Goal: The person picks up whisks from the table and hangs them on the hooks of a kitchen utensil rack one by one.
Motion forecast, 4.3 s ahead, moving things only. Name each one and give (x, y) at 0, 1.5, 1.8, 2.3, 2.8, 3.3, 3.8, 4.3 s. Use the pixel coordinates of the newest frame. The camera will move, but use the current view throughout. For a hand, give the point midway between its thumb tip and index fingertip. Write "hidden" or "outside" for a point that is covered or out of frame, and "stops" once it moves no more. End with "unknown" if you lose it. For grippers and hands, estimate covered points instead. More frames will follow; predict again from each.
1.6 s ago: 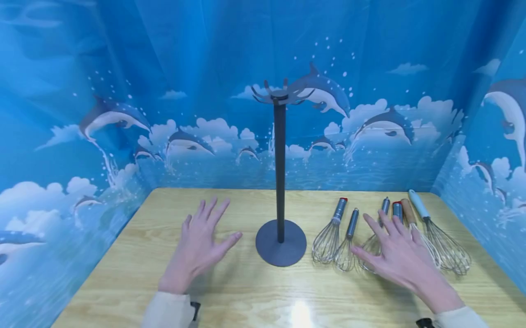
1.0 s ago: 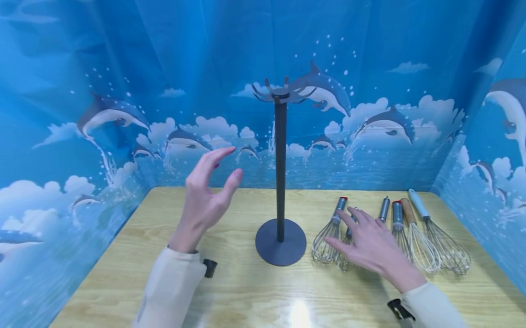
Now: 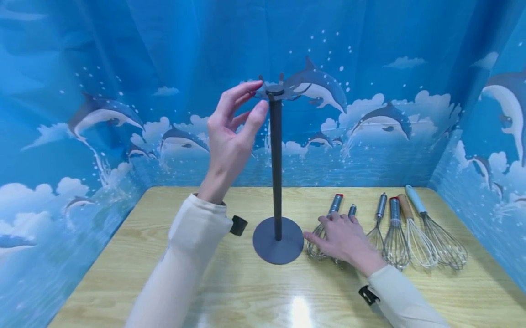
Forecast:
steel whisk with red cap: (330, 219) (315, 224) (320, 221) (325, 198) (333, 178) (334, 164) (334, 158) (335, 155)
left hand: (260, 96) (271, 92) stops
right hand: (311, 227) (308, 225) (313, 219) (323, 192) (333, 176) (337, 163) (337, 156) (338, 151)

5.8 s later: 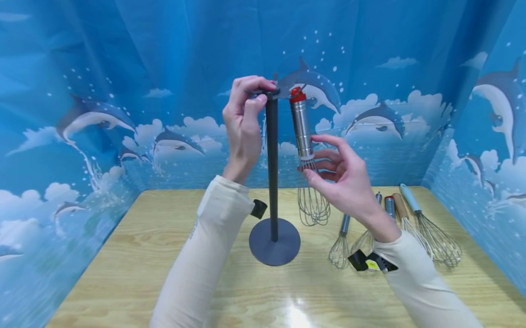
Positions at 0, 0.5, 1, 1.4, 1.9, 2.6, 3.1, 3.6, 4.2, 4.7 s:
steel whisk with red cap: (306, 159) (294, 156) (292, 151) stops
small steel whisk: (343, 235) (343, 235) (343, 235) (343, 235) (343, 235) (343, 235) (342, 229) (328, 227) (330, 228) (336, 215)
right hand: (309, 155) (295, 163) (296, 165) (308, 169) (330, 181) (331, 213) (324, 233) (324, 243) (326, 231) (331, 212)

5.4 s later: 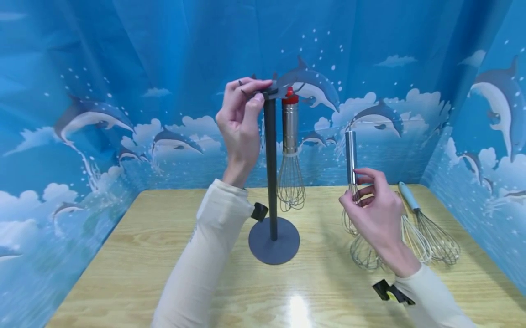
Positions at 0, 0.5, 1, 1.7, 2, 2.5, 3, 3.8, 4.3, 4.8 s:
small steel whisk: (353, 183) (351, 175) (346, 165) (334, 159) (332, 158) (329, 155) (318, 156) (298, 155) (297, 149) (297, 149)
left hand: (264, 90) (271, 91) (275, 92) stops
right hand: (354, 182) (353, 174) (347, 167) (336, 161) (335, 158) (331, 156) (321, 160) (296, 169) (318, 175) (341, 186)

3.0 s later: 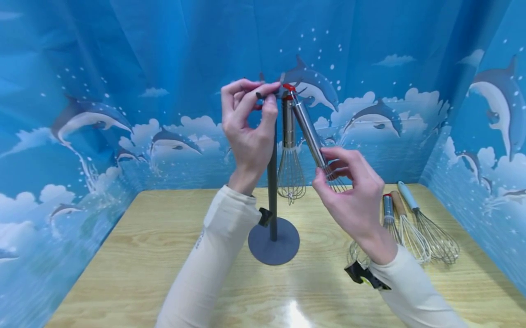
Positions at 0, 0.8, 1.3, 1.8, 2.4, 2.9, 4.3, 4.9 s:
small steel whisk: (317, 156) (298, 155) (295, 147) stops
steel balloon whisk with thin neck: (358, 252) (358, 252) (358, 252) (358, 252) (370, 224) (347, 225) (344, 220) (349, 193)
right hand: (321, 160) (296, 170) (317, 175) (340, 186) (352, 223) (336, 233) (335, 221) (343, 199)

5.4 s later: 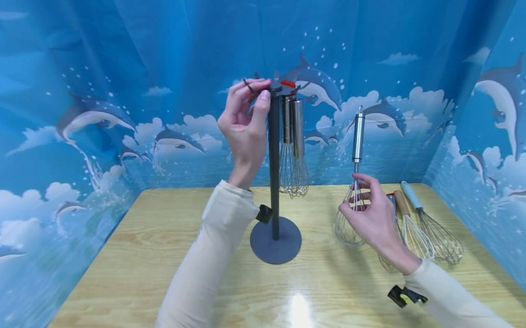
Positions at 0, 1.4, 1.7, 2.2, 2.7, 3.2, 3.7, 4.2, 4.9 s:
steel balloon whisk with thin neck: (356, 178) (347, 163) (339, 164) (326, 164) (317, 164) (311, 162) (301, 159) (298, 158) (295, 153)
left hand: (266, 89) (275, 89) (278, 88) (279, 88) (280, 88) (283, 88) (267, 91) (255, 92) (268, 86)
right hand: (349, 189) (342, 177) (335, 179) (325, 181) (318, 180) (313, 178) (301, 173) (298, 176) (299, 181)

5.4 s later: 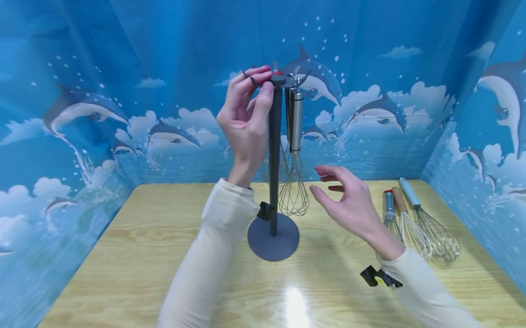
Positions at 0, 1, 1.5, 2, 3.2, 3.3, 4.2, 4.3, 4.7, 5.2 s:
steel whisk with red cap: (390, 220) (390, 220) (391, 223) (381, 221) (378, 204) (376, 200) (367, 184) (366, 181) (366, 169) (359, 151)
right hand: (314, 178) (363, 219) (363, 229) (360, 224) (368, 212) (367, 210) (363, 198) (363, 196) (364, 186) (358, 172)

